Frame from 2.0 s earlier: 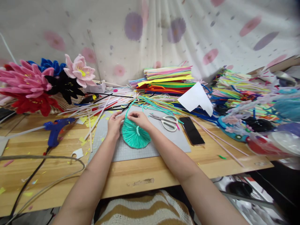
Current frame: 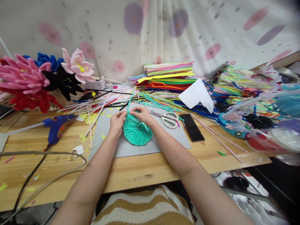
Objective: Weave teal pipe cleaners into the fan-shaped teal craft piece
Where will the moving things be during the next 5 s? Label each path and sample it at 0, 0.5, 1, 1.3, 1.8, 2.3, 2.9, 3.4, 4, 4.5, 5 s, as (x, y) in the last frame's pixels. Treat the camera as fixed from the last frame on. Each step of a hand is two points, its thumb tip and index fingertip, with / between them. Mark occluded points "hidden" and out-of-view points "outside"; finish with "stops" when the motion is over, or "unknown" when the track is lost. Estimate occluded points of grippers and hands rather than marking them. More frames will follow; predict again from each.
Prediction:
white-handled scissors: (166, 119) (166, 119) (166, 119) (166, 119) (166, 119) (166, 119) (166, 119) (165, 119) (147, 112) (132, 117) (130, 116)
right hand: (129, 113)/(131, 113) (129, 114)/(131, 115) (130, 114)/(131, 115) (129, 114)/(130, 115) (128, 115)/(129, 115) (130, 116)/(132, 117) (153, 109)/(152, 108) (168, 122)/(167, 117) (148, 118)/(149, 110) (135, 120)/(137, 113) (132, 119)/(135, 112)

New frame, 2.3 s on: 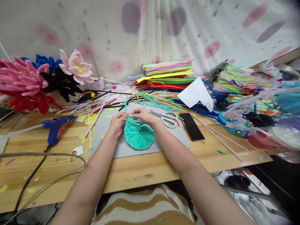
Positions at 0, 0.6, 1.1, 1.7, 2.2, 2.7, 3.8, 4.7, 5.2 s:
teal fan-shaped pipe cleaner craft piece: (139, 133) (136, 131) (135, 131) (136, 132) (136, 131) (136, 130) (134, 130) stops
white-handled scissors: (166, 117) (166, 117) (164, 118) (145, 112) (131, 117) (129, 116) (166, 115) (168, 117) (168, 117)
left hand: (129, 114)/(127, 114) (129, 114)/(125, 113) (129, 116)/(126, 115) (129, 116)/(127, 116) (126, 116)/(127, 116) (125, 116)/(126, 115) (124, 112)/(123, 114) (128, 119)/(127, 116) (123, 113)/(124, 116)
right hand: (129, 116)/(131, 117) (153, 109)/(151, 108) (167, 121)/(166, 117) (147, 118)/(149, 110) (134, 120)/(136, 113) (131, 119)/(134, 112) (167, 117)/(168, 115) (137, 110)/(136, 109) (128, 119)/(130, 121)

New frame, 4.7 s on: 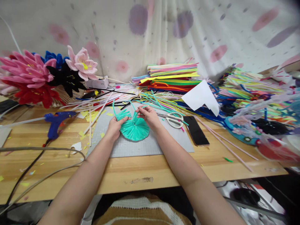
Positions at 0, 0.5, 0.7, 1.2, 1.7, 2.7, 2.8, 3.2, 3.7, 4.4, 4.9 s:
left hand: (130, 117)/(128, 114) (125, 111)/(126, 114) (125, 111)/(127, 114) (126, 111)/(127, 114) (124, 110)/(127, 115) (124, 113)/(125, 116) (124, 113)/(124, 115) (126, 113)/(124, 115) (127, 114)/(126, 114) stops
right hand: (140, 108)/(139, 107) (130, 118)/(131, 120) (130, 119)/(131, 121) (131, 118)/(131, 120) (131, 120)/(131, 122) (129, 118)/(127, 121) (130, 118)/(127, 120) (131, 117)/(128, 120) (129, 117)/(129, 120) (127, 117)/(131, 114) (126, 116)/(126, 117)

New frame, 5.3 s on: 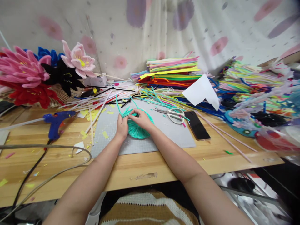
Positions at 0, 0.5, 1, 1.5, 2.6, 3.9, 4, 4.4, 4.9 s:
teal fan-shaped pipe cleaner craft piece: (139, 124) (139, 124) (140, 124) (140, 124) (141, 123) (144, 124) (145, 122) (142, 121) (142, 122)
left hand: (127, 115)/(127, 113) (127, 113)/(127, 112) (129, 112)/(127, 116) (127, 111)/(127, 114) (130, 112)/(130, 113) (135, 112)/(135, 113) (135, 112)/(135, 113) (131, 113)/(129, 113) (136, 116)/(132, 117)
right hand: (129, 116)/(130, 116) (132, 112)/(131, 113) (132, 112)/(131, 114) (132, 112)/(131, 113) (134, 110)/(134, 112) (131, 103)/(135, 106) (132, 96)/(135, 100) (131, 101)/(133, 104) (136, 103)/(138, 106)

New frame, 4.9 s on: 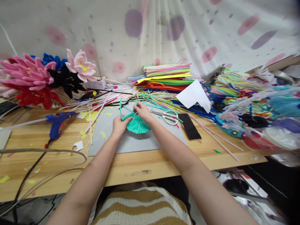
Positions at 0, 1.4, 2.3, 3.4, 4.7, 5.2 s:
teal fan-shaped pipe cleaner craft piece: (138, 123) (137, 126) (136, 126) (137, 129) (136, 133) (136, 132)
left hand: (133, 118)/(129, 118) (134, 120)/(132, 119) (135, 122)/(133, 116) (135, 124)/(137, 111) (141, 124)/(137, 121) (137, 126)/(135, 121)
right hand: (133, 106)/(135, 108) (133, 106)/(137, 109) (139, 116)/(140, 112) (134, 117)/(135, 116) (141, 124)/(140, 123) (138, 120)/(138, 120)

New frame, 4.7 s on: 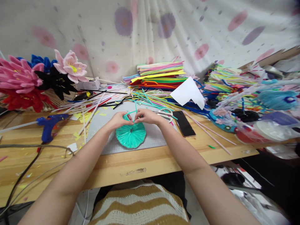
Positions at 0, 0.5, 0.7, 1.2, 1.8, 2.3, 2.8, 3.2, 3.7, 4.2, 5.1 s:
teal fan-shaped pipe cleaner craft piece: (131, 133) (131, 132) (129, 131) (129, 129) (131, 126) (131, 127) (131, 126) (130, 126) (132, 128) (132, 129) (134, 128)
left hand: (134, 123)/(131, 121) (132, 125)/(129, 121) (129, 127)/(128, 122) (129, 125)/(126, 119) (130, 120)/(126, 112) (130, 119)/(129, 115) (128, 117)/(127, 115) (128, 116)/(127, 114) (131, 122)/(130, 114) (132, 123)/(129, 118) (133, 116)/(134, 115)
right hand: (135, 124)/(135, 122) (132, 120)/(132, 119) (131, 120)/(132, 119) (130, 119)/(131, 118) (131, 120)/(134, 109) (131, 122)/(133, 120) (131, 120)/(134, 118) (132, 120)/(134, 119) (132, 123)/(135, 122) (132, 123)/(131, 120) (132, 117)/(130, 116)

